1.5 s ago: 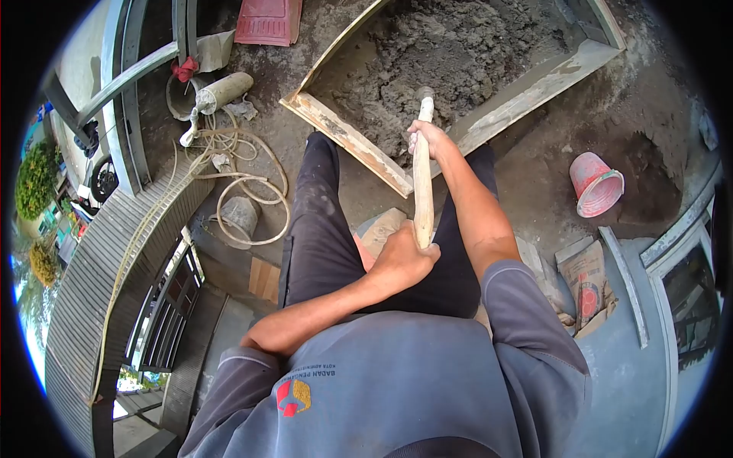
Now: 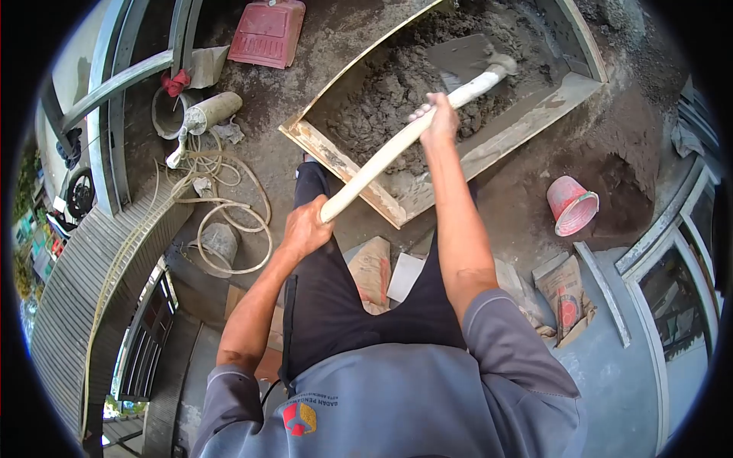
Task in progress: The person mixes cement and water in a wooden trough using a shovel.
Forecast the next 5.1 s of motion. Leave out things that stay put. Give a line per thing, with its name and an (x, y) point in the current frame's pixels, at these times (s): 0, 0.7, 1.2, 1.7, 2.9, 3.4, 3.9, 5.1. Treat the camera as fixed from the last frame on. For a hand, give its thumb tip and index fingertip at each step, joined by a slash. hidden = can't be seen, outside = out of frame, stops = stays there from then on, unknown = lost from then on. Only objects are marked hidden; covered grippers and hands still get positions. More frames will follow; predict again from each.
wooden-handled mixing shovel (hoe): (421, 124) (456, 143) (438, 167) (409, 142) (449, 96) (483, 126) (447, 153) (438, 166)
left hand: (328, 217)/(323, 212) (386, 243)/(381, 234) (347, 278)/(340, 270) (360, 250)/(352, 241) (405, 205)/(395, 195) (415, 242)/(408, 230) (430, 256)/(414, 232) (209, 320)/(212, 315)
right hand: (431, 94)/(431, 100) (458, 118)/(457, 123) (446, 141)/(443, 146) (414, 118)/(413, 123) (457, 73)/(457, 78) (497, 101)/(494, 106) (474, 135)/(467, 145) (412, 312)/(412, 310)

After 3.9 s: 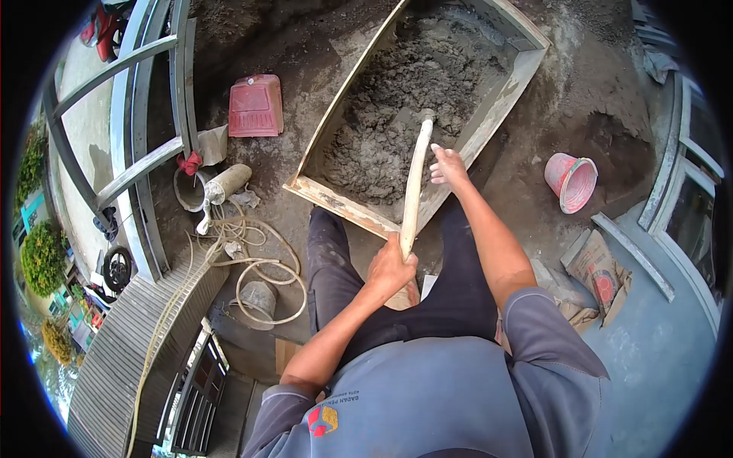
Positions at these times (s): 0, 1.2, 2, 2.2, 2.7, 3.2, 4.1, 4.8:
wooden-handled mixing shovel (hoe): (417, 169) (413, 184) stops
long beige water hose: (263, 266) (263, 266) (263, 266) (263, 266) (259, 264) (256, 285) (306, 308) (308, 308)
left hand: (413, 256)/(397, 240) (252, 358)/(255, 354) (248, 355)/(250, 354) (240, 342)/(241, 341) (235, 292)/(225, 289) (232, 317)/(230, 317) (209, 224)/(202, 225) (210, 221)/(208, 224)
right hand: (433, 146)/(435, 157) (422, 315)/(423, 314) (313, 333)/(318, 330) (270, 308)/(277, 306) (239, 260)/(244, 255) (232, 301)/(241, 301) (324, 291)/(325, 289) (333, 279)/(334, 278)

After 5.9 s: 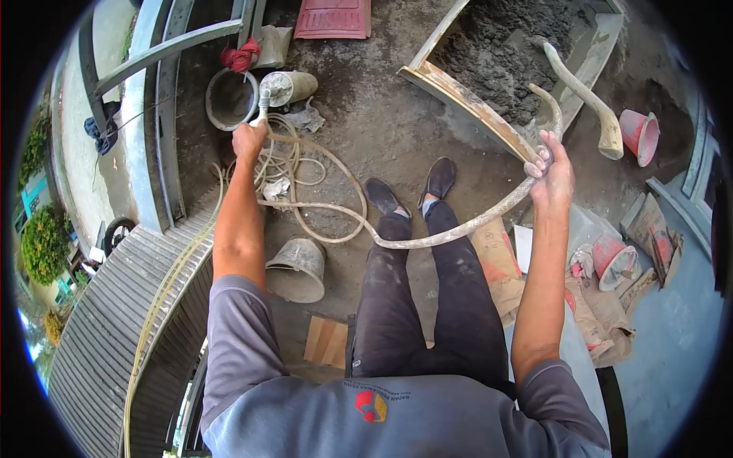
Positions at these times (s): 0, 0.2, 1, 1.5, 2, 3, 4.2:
long beige water hose: (418, 243) (422, 241) (516, 156) (502, 80) (508, 49) (465, 44) (578, 35)
left hand: (265, 121)/(250, 131) (268, 120)/(256, 135) (535, 195)/(517, 146) (561, 86)/(538, 39) (525, 78)/(511, 49) (575, 23)/(564, 7) unknown
right hand: (550, 134)/(543, 134) (552, 133)/(546, 136) (579, 169)/(572, 152) (549, 282)/(546, 284) (567, 281)/(562, 276) (550, 326)/(544, 319) (542, 331)/(537, 324)

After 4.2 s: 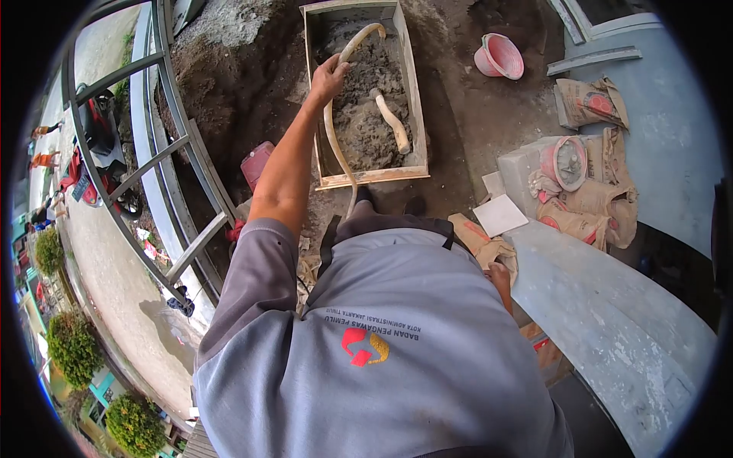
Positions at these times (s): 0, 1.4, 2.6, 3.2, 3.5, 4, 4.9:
long beige water hose: (331, 133) (316, 127) (345, 148) (326, 149) (325, 162) (340, 175) (325, 182)
left hand: (347, 64)/(343, 56) (318, 62)/(315, 59) (375, 94)/(371, 94) (342, 97)/(340, 98) (340, 116)/(339, 118) (350, 130)/(350, 135) (320, 139)/(322, 144)
right hand: (491, 264)/(489, 263) (481, 267)/(479, 264) (477, 267)/(475, 266) (474, 271)/(473, 269) (474, 265)/(473, 264) (475, 269)/(473, 268) (472, 262)/(470, 261)

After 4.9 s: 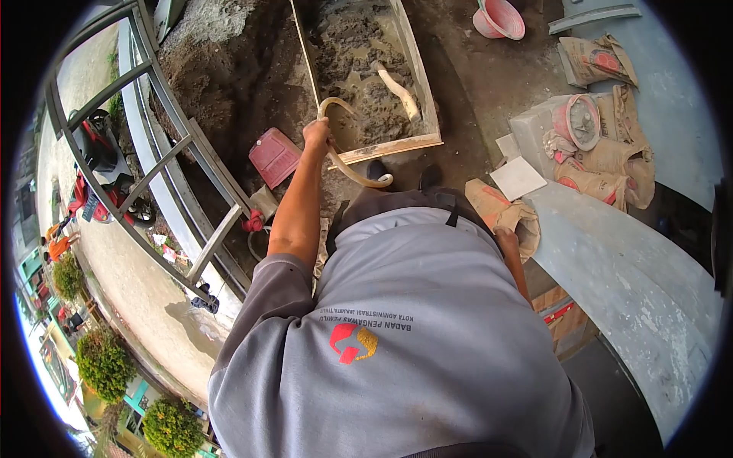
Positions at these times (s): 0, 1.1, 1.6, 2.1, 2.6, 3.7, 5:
long beige water hose: (337, 159) (331, 123) (344, 122) (362, 109) (385, 101) (357, 197) (364, 206)
left hand: (326, 117)/(329, 122) (324, 76)/(327, 77) (334, 81)/(336, 80) (359, 78)/(360, 76) (371, 94)/(362, 89) (293, 250)/(293, 261) (291, 257)/(282, 247)
right hand: (495, 228)/(493, 227) (495, 230)/(493, 229) (493, 204)/(491, 201) (358, 59)/(367, 64) (357, 57)/(358, 59) (360, 90)/(361, 90) (369, 101)/(369, 101)

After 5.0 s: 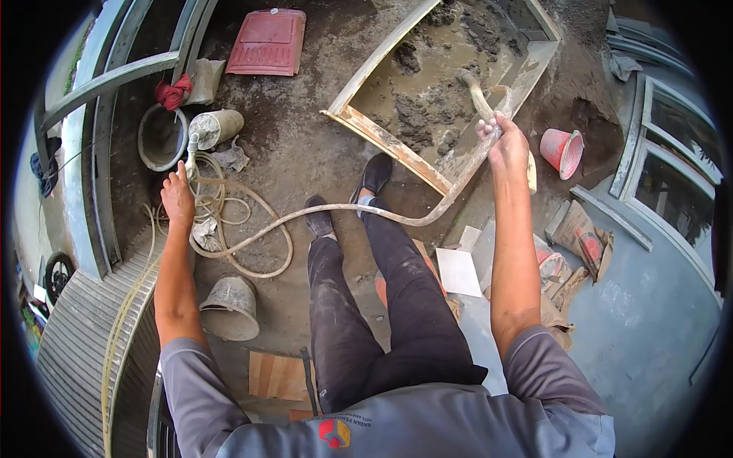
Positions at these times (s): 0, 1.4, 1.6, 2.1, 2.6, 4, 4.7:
wooden-handled mixing shovel (hoe): (482, 105) (481, 117) (477, 119) (460, 121) (495, 99) (452, 63) (449, 42)
long beige water hose: (344, 207) (230, 233) stops
left hand: (180, 186)/(179, 160) (362, 227)/(345, 207) (507, 190)/(479, 165) (499, 191)/(487, 184) (526, 156)/(517, 150) (501, 118)/(487, 112) (493, 82)/(482, 79)
right hand: (494, 115)/(491, 113) (520, 140)/(513, 146) (504, 136)/(490, 141) (462, 96)/(461, 101) (508, 72)/(505, 77) (464, 33)/(462, 39) (463, 12)/(460, 17)

